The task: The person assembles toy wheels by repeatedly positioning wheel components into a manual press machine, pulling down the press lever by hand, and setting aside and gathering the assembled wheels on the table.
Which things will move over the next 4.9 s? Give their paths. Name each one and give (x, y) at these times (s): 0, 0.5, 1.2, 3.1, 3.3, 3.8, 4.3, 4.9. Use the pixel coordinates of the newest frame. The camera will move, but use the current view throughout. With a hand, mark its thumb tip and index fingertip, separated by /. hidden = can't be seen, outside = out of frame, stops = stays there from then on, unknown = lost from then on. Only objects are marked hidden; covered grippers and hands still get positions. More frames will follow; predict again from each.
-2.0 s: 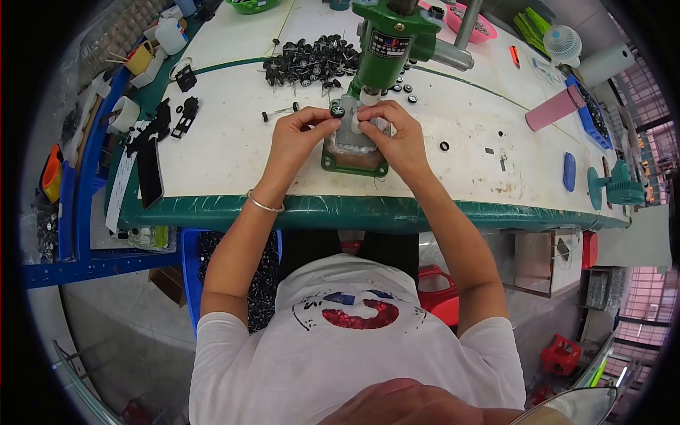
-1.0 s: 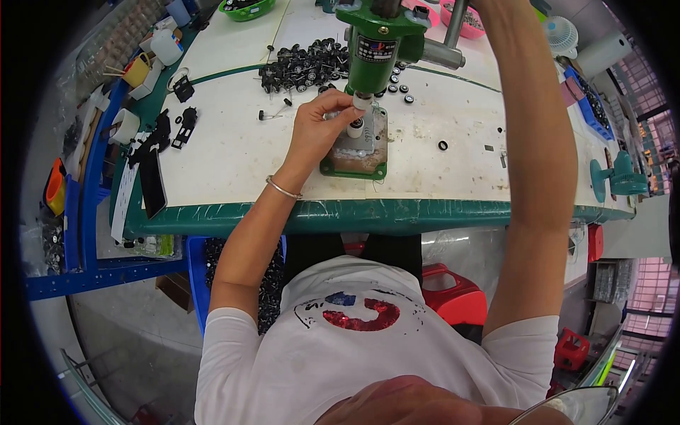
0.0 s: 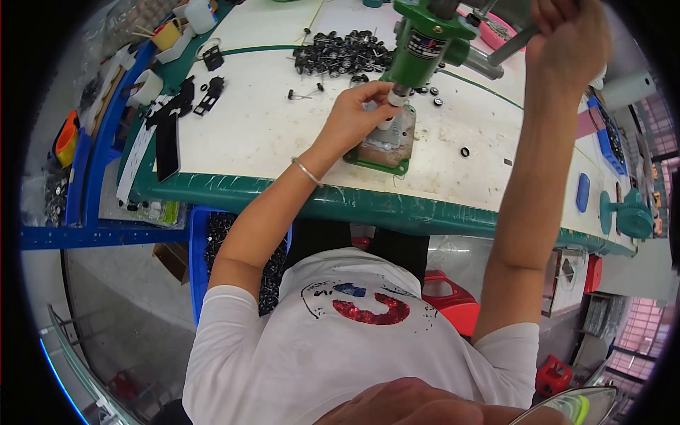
metal press lever: (512, 46) (494, 33) (494, 33) (515, 46) (531, 60) (504, 30) stops
black wheel with axle: (390, 108) (268, 91) (280, 97) (371, 102) (371, 103) (328, 83) (305, 90) (335, 95)
black wheel with axle: (293, 95) (288, 97) (295, 97) (388, 105) (390, 107) (338, 79) (308, 92) (349, 96)
black wheel with axle: (320, 87) (320, 87) (320, 87) (320, 87) (320, 87) (322, 91) (323, 94) (377, 96)
small black wheel: hidden hidden (388, 111) (386, 116) (386, 116) (340, 107) hidden hidden
small black wheel: hidden hidden hidden hidden hidden hidden (434, 93) (388, 113)
left hand: (395, 110)/(393, 91) (289, 88)/(278, 91) (288, 103)/(289, 96) (390, 108)/(389, 104) (392, 110)/(391, 102) (352, 80)/(353, 75) (315, 95)/(310, 89) (372, 103)/(369, 99)

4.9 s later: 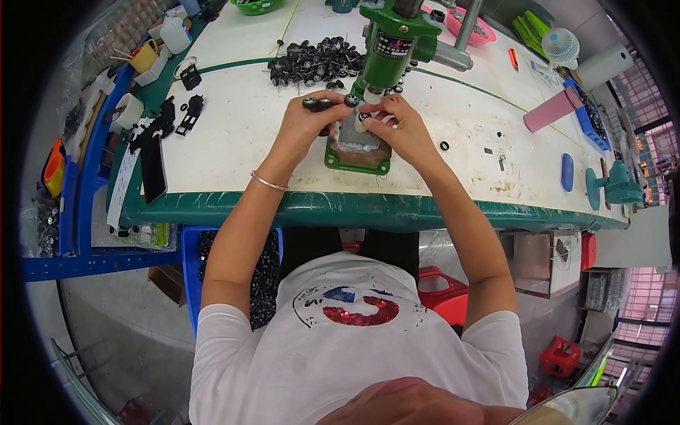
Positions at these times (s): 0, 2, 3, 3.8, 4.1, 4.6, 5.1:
metal press lever: (469, 25) (492, 48) (468, 17) (466, 27) stops
black wheel with axle: (311, 104) (333, 105) (277, 112) (273, 104) (293, 107) (331, 106) (335, 103)
black wheel with axle: (324, 104) (346, 106) (286, 104) (282, 103) (306, 105) (344, 104) (348, 101)
black wheel with axle: (351, 101) (363, 109) (274, 86) hidden hidden hidden hidden
black wheel with axle: hidden hidden hidden (301, 97) (325, 98) (365, 104) (366, 105)
small black wheel: hidden hidden hidden (387, 98) (365, 117) stops
left hand: (347, 108)/(345, 105) (366, 114)/(365, 106) (284, 84)/(285, 85) (298, 108)/(297, 104) (325, 107)/(322, 103) (364, 111)/(362, 106) (369, 110)/(367, 104)
right hand: (367, 124)/(365, 111) (587, 12)/(567, 34) outside (393, 95)/(387, 94) (365, 113)/(365, 111) (401, 86)/(392, 83) outside

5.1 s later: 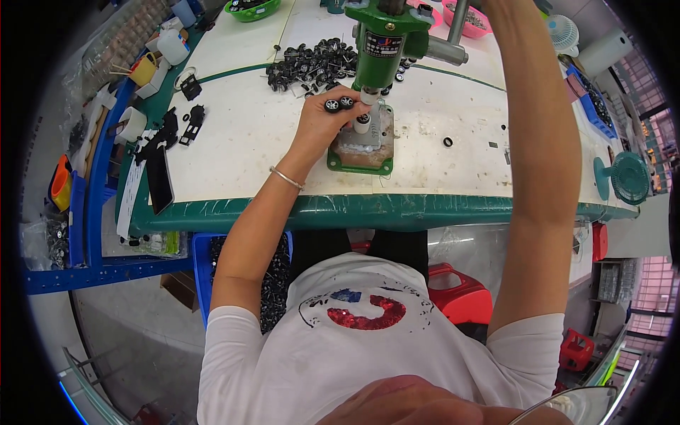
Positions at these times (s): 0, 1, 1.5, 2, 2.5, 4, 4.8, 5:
metal press lever: (459, 21) (482, 34) (473, 31) (470, 16) (460, 16) (460, 16) (466, 16) (459, 19)
black wheel with axle: (333, 105) (331, 110) (334, 109) (279, 107) (297, 96) hidden hidden hidden
black wheel with axle: (346, 102) (346, 108) (347, 106) (290, 106) (303, 94) hidden hidden hidden
black wheel with axle: (364, 105) (365, 109) (362, 109) (306, 98) hidden hidden hidden hidden
black wheel with axle: hidden hidden hidden hidden hidden (305, 102) (368, 103) (364, 106)
left hand: (367, 109)/(366, 104) (366, 115)/(364, 109) (369, 114)/(363, 94) (292, 92)/(293, 92) (309, 100)/(303, 94) (304, 100)/(296, 103) (366, 115)/(365, 108) (366, 113)/(366, 104)

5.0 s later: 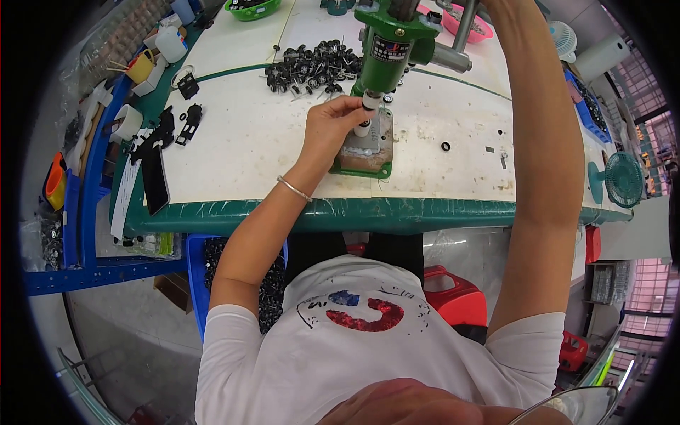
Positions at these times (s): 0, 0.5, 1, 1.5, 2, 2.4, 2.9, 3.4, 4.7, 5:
metal press lever: (465, 25) (475, 36) (493, 49) (470, 22) (470, 25) (470, 25) (470, 25) (470, 25) (488, 42) (497, 51)
black wheel with axle: (368, 107) (368, 111) (364, 114) (342, 93) (301, 89) (294, 100) (319, 111) (342, 108) (345, 109) (348, 111)
black wheel with axle: hidden hidden hidden hidden hidden (317, 96) (348, 106) (371, 107) (368, 111) (370, 113)
small black wheel: hidden hidden hidden hidden (394, 98) (393, 95) (366, 119) (366, 121) (366, 121) hidden
left hand: (370, 115)/(370, 106) (370, 114)/(371, 106) (368, 116)/(367, 110) (352, 98)/(352, 88) (305, 95)/(302, 90) (314, 104)/(312, 101) (345, 115)/(341, 109) (370, 114)/(368, 108) (371, 112)/(368, 108) (373, 112)/(370, 100)

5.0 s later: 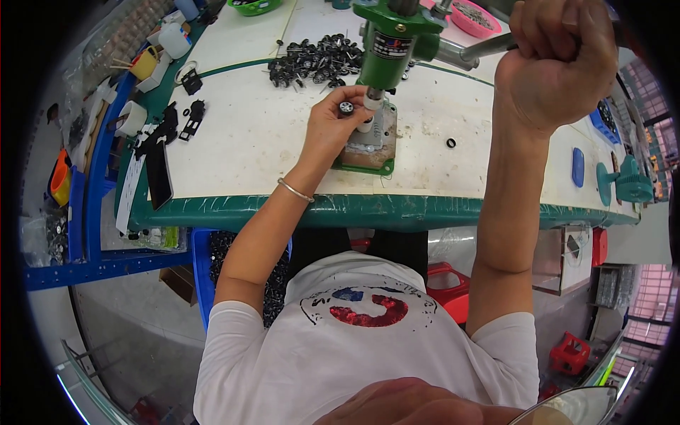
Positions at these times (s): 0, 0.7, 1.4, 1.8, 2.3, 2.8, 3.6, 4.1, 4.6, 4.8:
metal press lever: (495, 45) (474, 11) (470, 17) (470, 17) (470, 17) (466, 22) (493, 47) (470, 19) (466, 15) (466, 15)
black wheel with axle: (346, 108) (288, 90) (280, 99) (293, 108) (331, 103) (332, 105) (339, 113) (303, 97) (299, 97) (293, 105)
black wheel with axle: (369, 109) (302, 86) (289, 98) (306, 101) (345, 99) (347, 101) (353, 109) (313, 113) (304, 109) (302, 108)
black wheel with axle: hidden hidden (292, 90) (330, 96) (368, 102) (366, 104) (367, 110) (323, 117) hidden hidden
left hand: (372, 109)/(369, 96) (319, 87)/(320, 86) (309, 104)/(306, 100) (332, 107)/(330, 104) (369, 108)/(366, 105) (369, 109)/(365, 103) (370, 114)/(366, 103) (324, 94)/(323, 95) (312, 109)/(295, 110) (302, 115)/(294, 110)

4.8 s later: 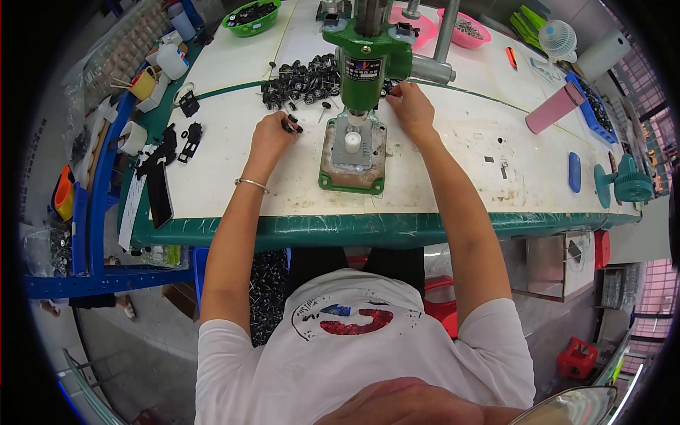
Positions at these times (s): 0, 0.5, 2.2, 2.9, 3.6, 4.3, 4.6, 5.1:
metal press lever: (447, 30) (447, 30) (459, 40) (458, 36) outside stops
pile of black wheels on axles: (303, 82) (303, 82) (303, 82) (303, 82) (303, 82) (303, 82) (310, 80) (308, 103)
black wheel with axle: (288, 125) (290, 126) (329, 116) (328, 113) hidden hidden hidden hidden
black wheel with axle: (296, 129) (298, 130) (336, 125) (336, 119) hidden hidden hidden hidden
black wheel with axle: (292, 118) (316, 120) (359, 126) (355, 120) hidden hidden hidden hidden
small black wheel: hidden (394, 88) (356, 138) (354, 135) hidden hidden hidden hidden
left hand: (297, 135)/(289, 130) (317, 130)/(318, 127) (359, 130)/(357, 125) (354, 126)/(352, 110) (237, 275)/(234, 256) (271, 70)/(262, 63) (315, 66)/(312, 58) (312, 109)/(312, 95)
right hand: (390, 97)/(396, 95) (391, 94)/(397, 92) outside outside (400, 60)/(401, 60) (367, 77)/(366, 70) (358, 75)/(354, 68) (377, 71)/(365, 67)

